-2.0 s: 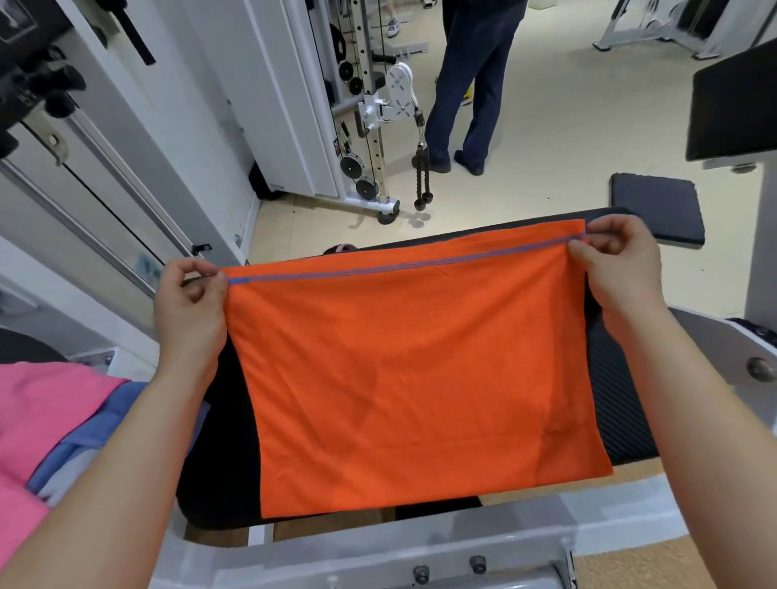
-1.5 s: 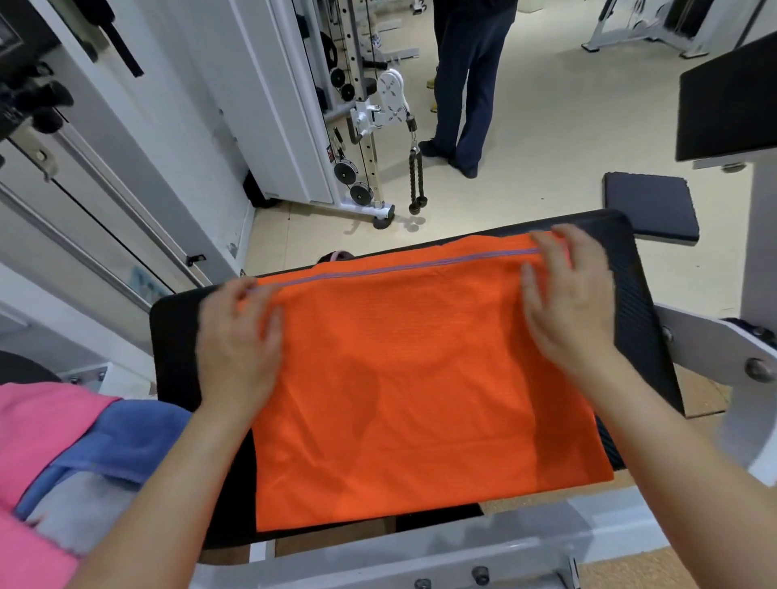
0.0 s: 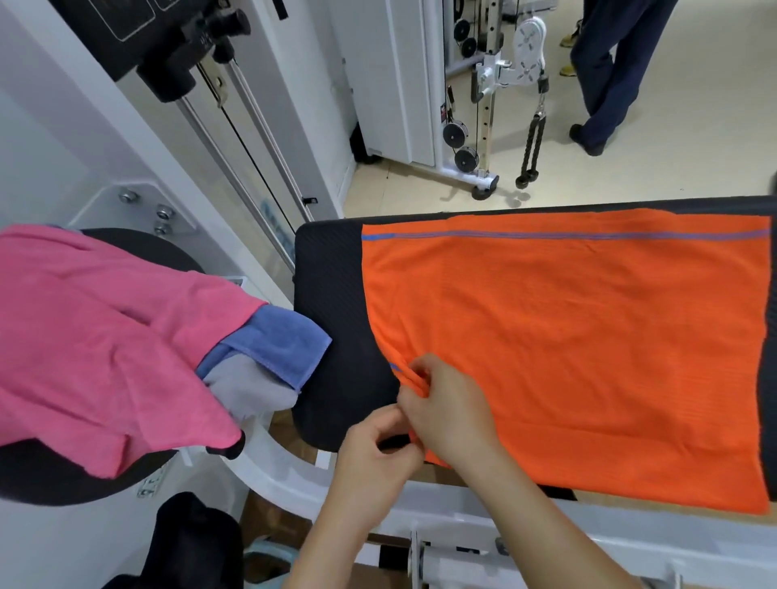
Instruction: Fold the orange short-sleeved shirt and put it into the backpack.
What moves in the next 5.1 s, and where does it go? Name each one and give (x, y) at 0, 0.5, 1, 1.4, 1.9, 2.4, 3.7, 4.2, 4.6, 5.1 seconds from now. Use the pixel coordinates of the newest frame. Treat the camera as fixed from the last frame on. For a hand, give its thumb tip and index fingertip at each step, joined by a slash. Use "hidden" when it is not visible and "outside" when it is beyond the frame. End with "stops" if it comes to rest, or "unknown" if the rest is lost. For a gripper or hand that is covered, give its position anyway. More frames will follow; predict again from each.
orange short-sleeved shirt: (577, 355) (578, 354) (631, 348) (652, 377) (646, 385) (649, 383) (682, 388) (658, 385) (515, 359) (499, 386)
left hand: (421, 449)/(441, 425) (405, 293)/(387, 287) (511, 247)/(509, 201) (726, 285)/(759, 184) (731, 325)/(772, 329) (722, 338)/(732, 336) (733, 274)/(733, 217) (551, 324)/(538, 343) (430, 358)/(381, 297) (520, 318)/(564, 302)
right hand: (403, 385)/(403, 373) (421, 388)/(403, 394) (546, 393)/(527, 365) (749, 447)/(736, 422) (757, 464)/(738, 437) (753, 457)/(752, 456) (776, 494)/outside outside/(772, 358) (598, 280)/(569, 276) (583, 393)/(559, 341)

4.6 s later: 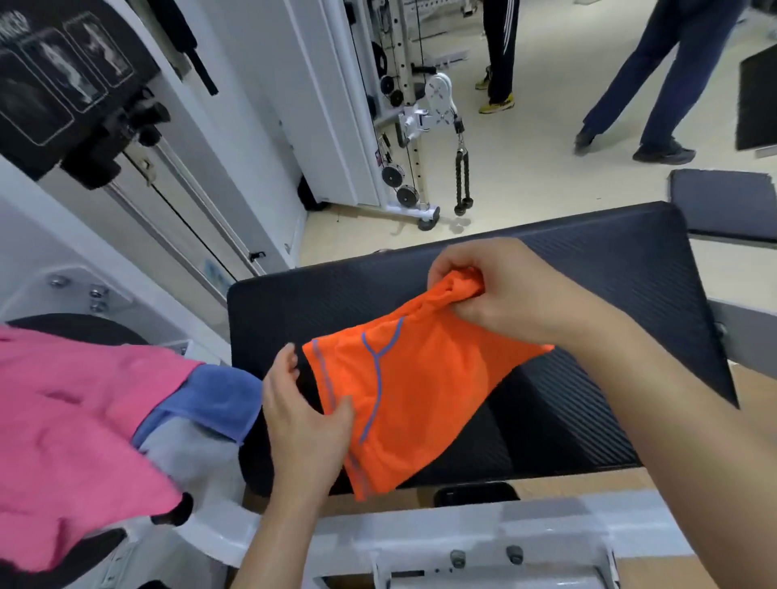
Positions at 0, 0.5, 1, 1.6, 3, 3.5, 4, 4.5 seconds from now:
orange short-sleeved shirt: (413, 376) (385, 403) (373, 508) (424, 422) (431, 338) (435, 341) (420, 338) (421, 324)
left hand: (350, 389)/(298, 341) (391, 342)/(410, 325) (336, 421)/(341, 405) (368, 324)/(361, 315) (357, 383)/(391, 364) (372, 406)/(429, 374) (487, 377)/(499, 340) (487, 373)/(489, 329)
right hand: (458, 301)/(432, 301) (458, 396)/(435, 356) (449, 426)/(413, 429) (484, 290)/(484, 291) (505, 367)/(496, 366) (476, 276)/(486, 301) (474, 283)/(482, 292) (476, 253)/(490, 260)

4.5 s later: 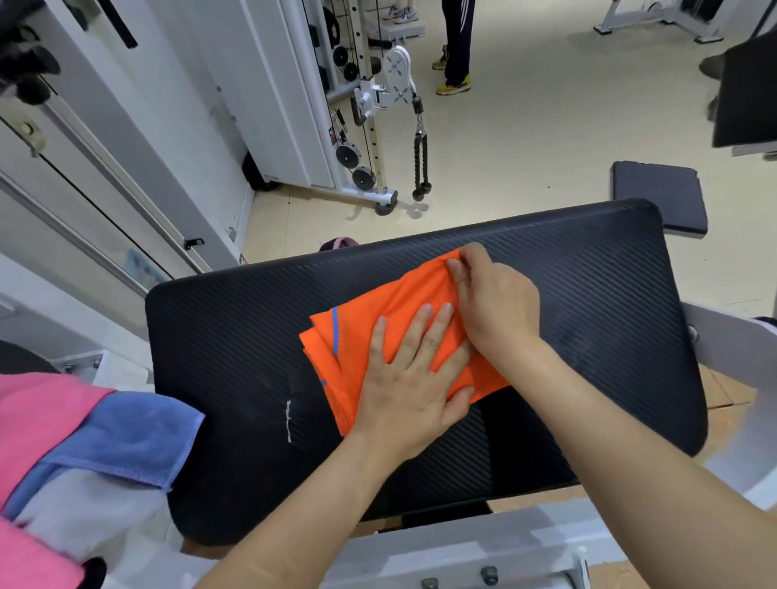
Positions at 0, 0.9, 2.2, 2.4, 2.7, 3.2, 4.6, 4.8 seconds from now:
orange short-sleeved shirt: (388, 334) (388, 357) (388, 433) (386, 441) (394, 441) (391, 450) (381, 414) (376, 252)
left hand: (462, 387)/(464, 337) (352, 326)/(324, 295) (351, 529)/(338, 481) (325, 560)/(311, 488) (325, 503)/(345, 458) (352, 480)/(311, 442) (354, 384)/(362, 357) (338, 253)/(340, 254)
right hand: (453, 254)/(465, 260) (415, 315)/(414, 271) (367, 549)/(354, 495) (365, 541)/(359, 499) (374, 527)/(348, 490) (345, 553)/(349, 523) (395, 369)/(393, 362) (410, 244)/(442, 244)

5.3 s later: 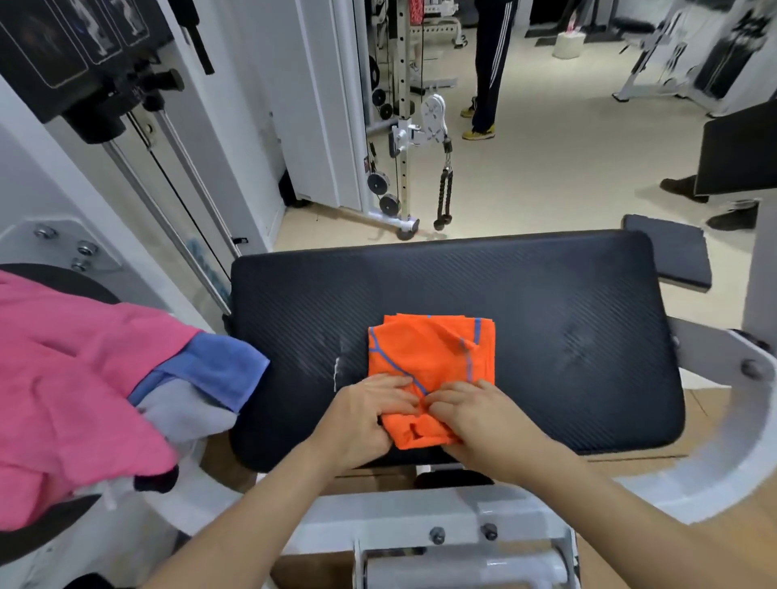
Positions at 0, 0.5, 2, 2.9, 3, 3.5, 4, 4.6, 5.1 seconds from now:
orange short-sleeved shirt: (431, 368) (427, 371) (423, 347) (443, 353) (433, 363) (436, 428) outside hidden outside
left hand: (392, 421)/(419, 407) (415, 404)/(420, 394) (389, 313)/(383, 311) (424, 333)/(411, 314) (427, 340)/(418, 321) (415, 356)/(401, 337) outside/(180, 583) unknown
right hand: (443, 445)/(434, 434) (428, 361)/(415, 330) (433, 317)/(435, 307) (464, 318)/(460, 301) (443, 336)/(444, 292) (413, 407)/(414, 400) outside/(124, 536) unknown

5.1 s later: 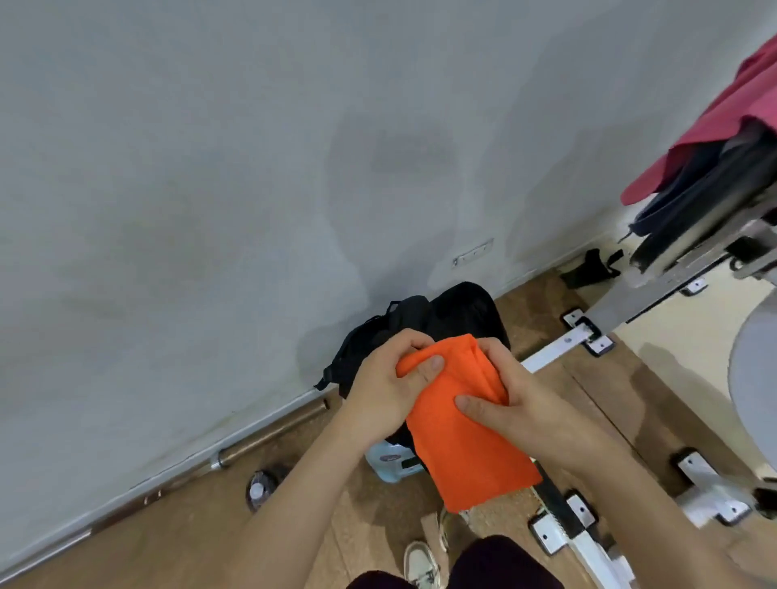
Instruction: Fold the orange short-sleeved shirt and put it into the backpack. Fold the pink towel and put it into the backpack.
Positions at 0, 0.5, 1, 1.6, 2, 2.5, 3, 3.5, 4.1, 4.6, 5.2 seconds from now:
orange short-sleeved shirt: (461, 425) (495, 345) (483, 362) (485, 351) (412, 333) (385, 365) hidden hidden hidden hidden hidden
black backpack: (410, 322) (410, 322) (426, 361) (423, 331) (421, 332) (414, 329) (420, 342) (419, 353) stops
left hand: (446, 353)/(446, 354) (393, 370)/(401, 350) (441, 346)/(452, 333) (379, 347)/(391, 332) (380, 362)/(377, 353) (370, 371)/(372, 357) (417, 361)/(415, 331) (406, 388)/(402, 374) (377, 339)/(391, 333) (354, 411)/(388, 411) outside
right hand: (453, 394)/(450, 351) (497, 332)/(497, 308) (490, 356)/(483, 333) (490, 348)/(477, 321) (415, 322)/(413, 303) (379, 354)/(384, 333) (420, 316)/(407, 335) (422, 377)/(425, 361) (476, 346)/(467, 335) (619, 410)/(602, 376) outside

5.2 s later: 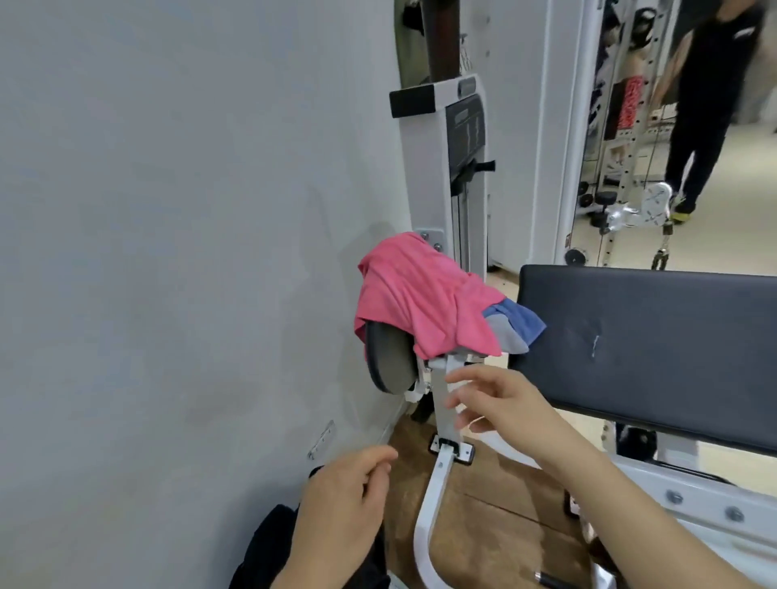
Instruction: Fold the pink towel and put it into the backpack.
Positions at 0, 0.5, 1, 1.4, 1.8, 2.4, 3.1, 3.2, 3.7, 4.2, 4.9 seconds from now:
pink towel: (425, 298) (425, 298) (448, 286) (414, 289) (368, 279) (276, 407) (558, 344) (590, 355) (742, 417) outside (738, 383)
left hand: (386, 458)/(404, 446) (487, 359)/(488, 340) (472, 264)/(471, 253) (399, 241)/(401, 239) (322, 238)/(317, 231) (220, 241)/(253, 278) (501, 384)/(501, 382) (522, 342)/(521, 362) (649, 342)/(613, 373) (697, 302)/(661, 314) (712, 308)/(705, 309)
right hand: (461, 392)/(445, 385) (520, 348)/(500, 320) (489, 341)/(484, 298) (424, 253)/(402, 251) (340, 200)/(335, 215) (387, 322)/(338, 286) (566, 246)/(566, 254) (622, 253)/(623, 263) outside outside outside

